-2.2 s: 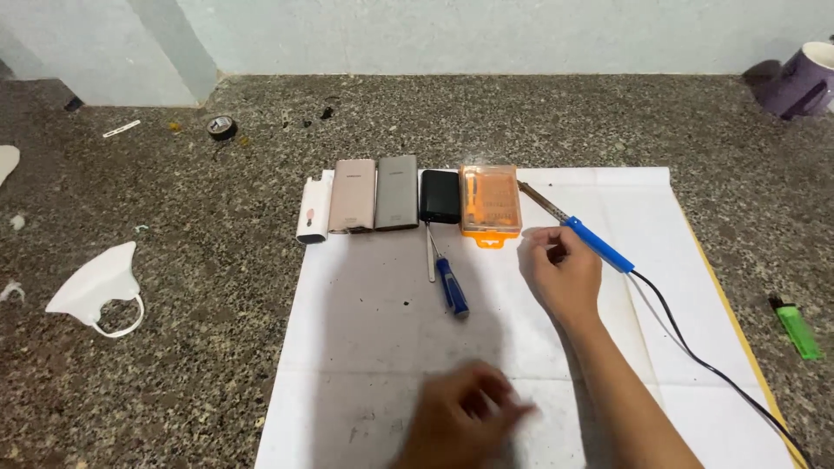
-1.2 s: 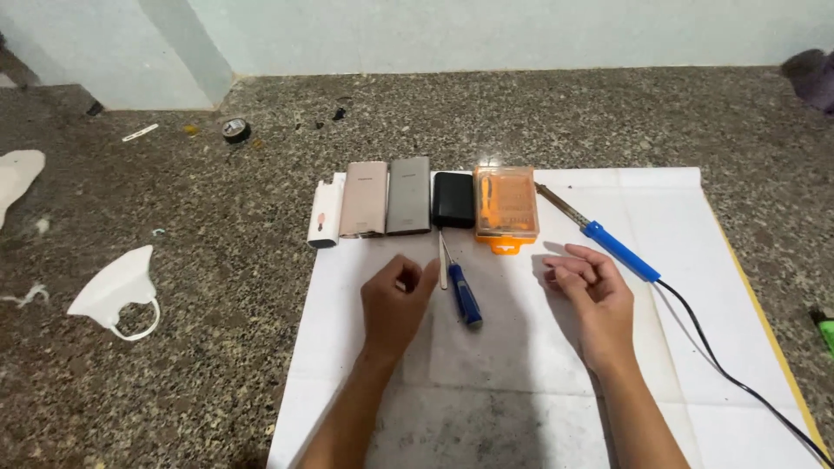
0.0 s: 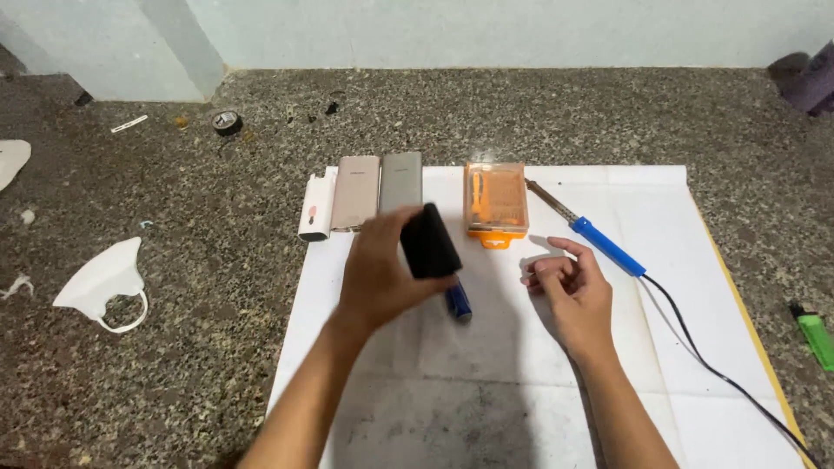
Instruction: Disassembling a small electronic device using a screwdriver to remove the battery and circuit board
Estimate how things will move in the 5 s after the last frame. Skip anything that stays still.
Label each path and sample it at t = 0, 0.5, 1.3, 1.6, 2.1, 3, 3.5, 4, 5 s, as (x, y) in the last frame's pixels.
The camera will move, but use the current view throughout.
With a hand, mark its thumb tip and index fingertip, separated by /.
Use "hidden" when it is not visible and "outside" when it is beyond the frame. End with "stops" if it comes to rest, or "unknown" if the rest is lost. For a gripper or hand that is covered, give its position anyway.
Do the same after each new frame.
black power bank: (430, 242) (405, 301) (429, 311) (405, 305) (392, 309) (387, 318) stops
blue-handled screwdriver: (455, 294) (455, 294) (478, 274) (491, 271) (515, 266) (475, 389) (579, 434) (579, 443) outside
left hand: (454, 282)/(420, 207) (426, 337)/(402, 263) (445, 340)/(436, 286) (429, 311)/(405, 290) (382, 276)/(371, 277) (314, 299)/(335, 325) (475, 393)/(490, 391) (506, 415)/(514, 415) (517, 459)/(515, 457)
right hand: (539, 271)/(546, 243) (483, 281)/(494, 257) (488, 290)/(490, 269) (504, 287)/(505, 266) (540, 276)/(542, 257) (512, 402)/(499, 416) (579, 439)/(572, 429) (580, 457)/(577, 433) outside/(563, 461)

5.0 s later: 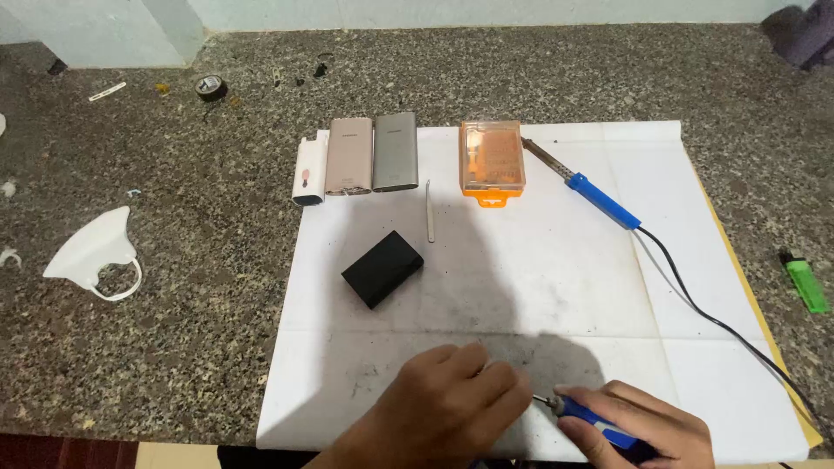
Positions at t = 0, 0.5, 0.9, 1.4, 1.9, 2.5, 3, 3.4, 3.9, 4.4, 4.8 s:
blue-handled screwdriver: (569, 409) (568, 410) (564, 394) (546, 420) (533, 419) (541, 419) (547, 425) (552, 421) (567, 432) (582, 443) (601, 335)
left hand: (516, 392)/(513, 391) (536, 401)/(529, 396) (507, 355)/(486, 372) (505, 402)/(483, 413) (505, 427)/(495, 410) (462, 402)/(462, 403) (501, 441)/(480, 417) (502, 393)/(502, 352) (489, 382)/(481, 384) (449, 356)/(447, 359) (411, 281)/(377, 234)
right hand: (557, 413)/(559, 397) (553, 415)/(556, 400) (551, 401)/(554, 380) (532, 426)/(534, 418) (516, 426)/(520, 410) (524, 426)/(529, 408) (531, 431)/(531, 417) (560, 419)/(537, 416) unknown

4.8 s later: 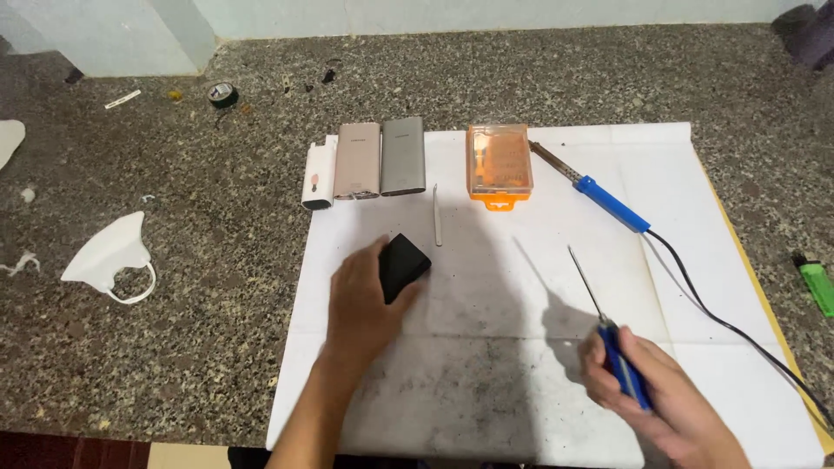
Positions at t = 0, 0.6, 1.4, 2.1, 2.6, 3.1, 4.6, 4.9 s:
black power bank: (400, 267) (451, 269) (474, 284) (482, 303) (497, 310) (510, 303) (511, 318) (516, 325)
blue-handled screwdriver: (610, 339) (605, 324) (585, 335) (536, 318) (542, 328) (556, 334) (569, 334) (578, 343)
left hand: (419, 285)/(385, 238) (429, 251)/(461, 243) (504, 316)/(462, 257) (494, 312)/(463, 271) (507, 317)/(490, 297) (507, 321)/(525, 293) (505, 331)/(498, 304) (506, 336)/(500, 306)
right hand: (615, 330)/(594, 363) (592, 317)/(600, 346) (555, 330)/(560, 353) (503, 320)/(501, 291) (517, 324)/(512, 301) (510, 333)/(524, 304) (523, 336)/(530, 303) (529, 344)/(538, 317)

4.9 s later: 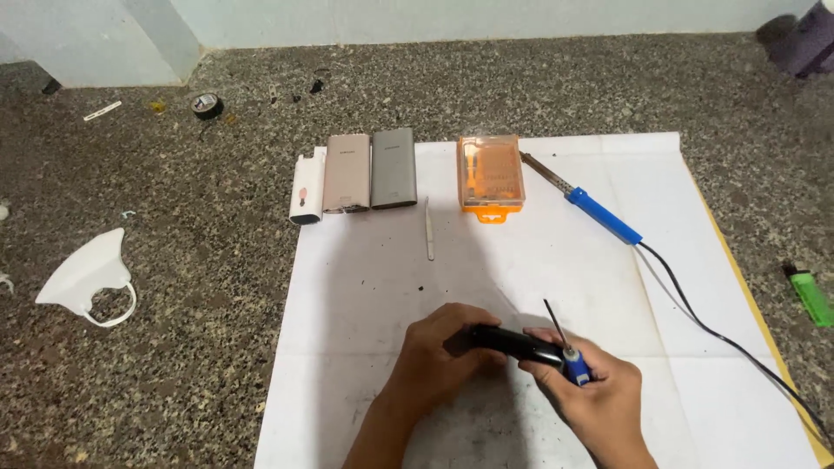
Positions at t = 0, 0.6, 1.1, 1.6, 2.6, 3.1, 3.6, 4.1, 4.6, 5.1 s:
black power bank: (511, 344) (510, 341) (510, 345) (475, 307) (482, 310) (481, 293) (494, 296) (490, 292) (486, 288) (485, 276)
blue-handled screwdriver: (573, 361) (568, 351) (570, 356) (578, 347) (581, 384) (589, 387) (588, 384) (583, 381) (582, 383) (569, 375)
left hand: (500, 355)/(494, 325) (487, 350)/(493, 325) (494, 353)/(494, 328) (458, 331)/(456, 300) (502, 336)/(470, 296) (469, 318)/(477, 280) (501, 336)/(494, 270) (502, 319)/(481, 268) (472, 325)/(492, 281) (485, 315)/(462, 264)
right hand: (524, 362)/(533, 334) (516, 359)/(525, 329) (521, 364)/(531, 347) (531, 346)/(541, 315) (567, 385)/(563, 359) (572, 387)/(571, 365) (577, 380)/(572, 365) (573, 379)/(567, 363) (573, 381)/(567, 360) (558, 368)/(541, 370)

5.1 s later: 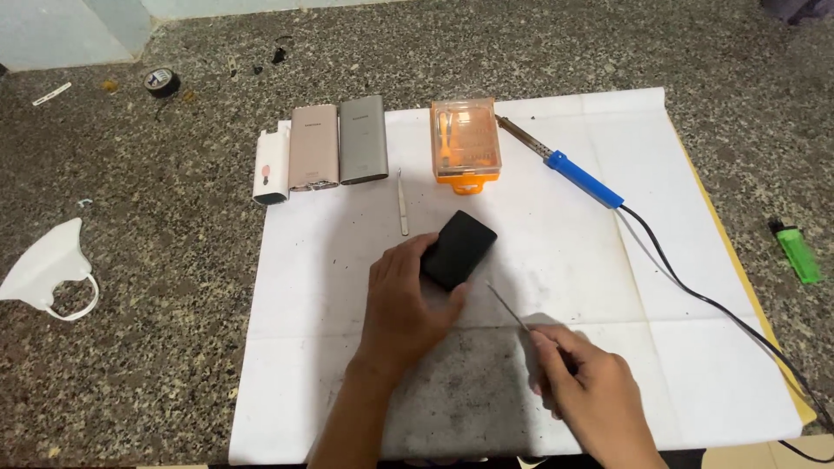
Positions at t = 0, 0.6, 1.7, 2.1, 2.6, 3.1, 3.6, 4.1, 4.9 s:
black power bank: (459, 249) (464, 255) (464, 255) (463, 254) (465, 255) (462, 256) (446, 255) stops
blue-handled screwdriver: (547, 345) (532, 344) (520, 348) (512, 347) (504, 343) (513, 342) (533, 337) (522, 348) (528, 349)
left hand: (460, 289)/(434, 237) (454, 301)/(440, 239) (451, 300)/(440, 241) (458, 292)/(435, 240) (461, 289)/(444, 246) (459, 283)/(443, 245) (421, 293)/(435, 234) (475, 305)/(431, 232) (445, 295)/(428, 233)
right hand: (536, 339)/(520, 342) (520, 338)/(502, 336) (505, 343)/(488, 340) (502, 342)/(488, 339) (501, 338)/(489, 338) (518, 331)/(495, 333) (537, 326)/(516, 322) (519, 339)/(500, 340) (530, 339)/(511, 342)

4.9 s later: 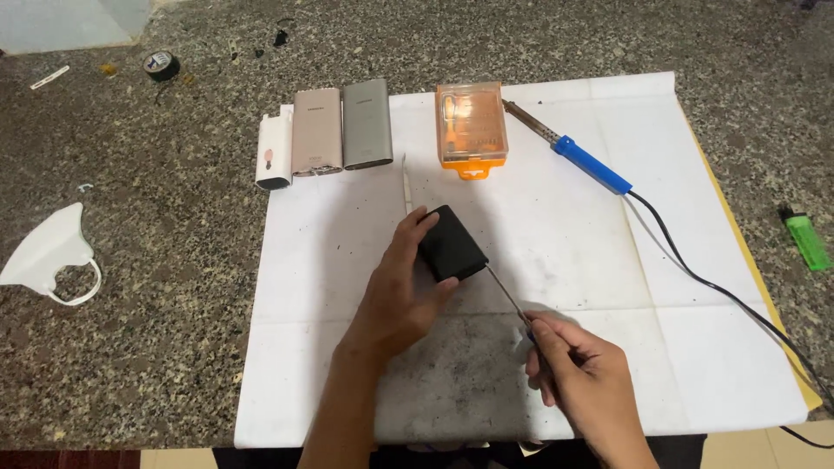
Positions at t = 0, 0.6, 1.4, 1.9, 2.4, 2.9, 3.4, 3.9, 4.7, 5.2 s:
blue-handled screwdriver: (533, 335) (530, 336) (524, 326) (525, 323) (523, 298) (520, 308) (520, 321) (510, 285) (488, 266) (526, 323)
left hand: (450, 281)/(433, 218) (468, 277)/(439, 220) (450, 291)/(443, 230) stops
right hand: (536, 325)/(516, 329) (525, 326)/(506, 325) (514, 323)/(498, 319) (511, 324)/(500, 306) (508, 301)/(501, 301) (507, 314)/(497, 305) (505, 321)/(498, 304) (507, 285)/(506, 279) (486, 260)/(506, 274) (507, 330)/(501, 304)

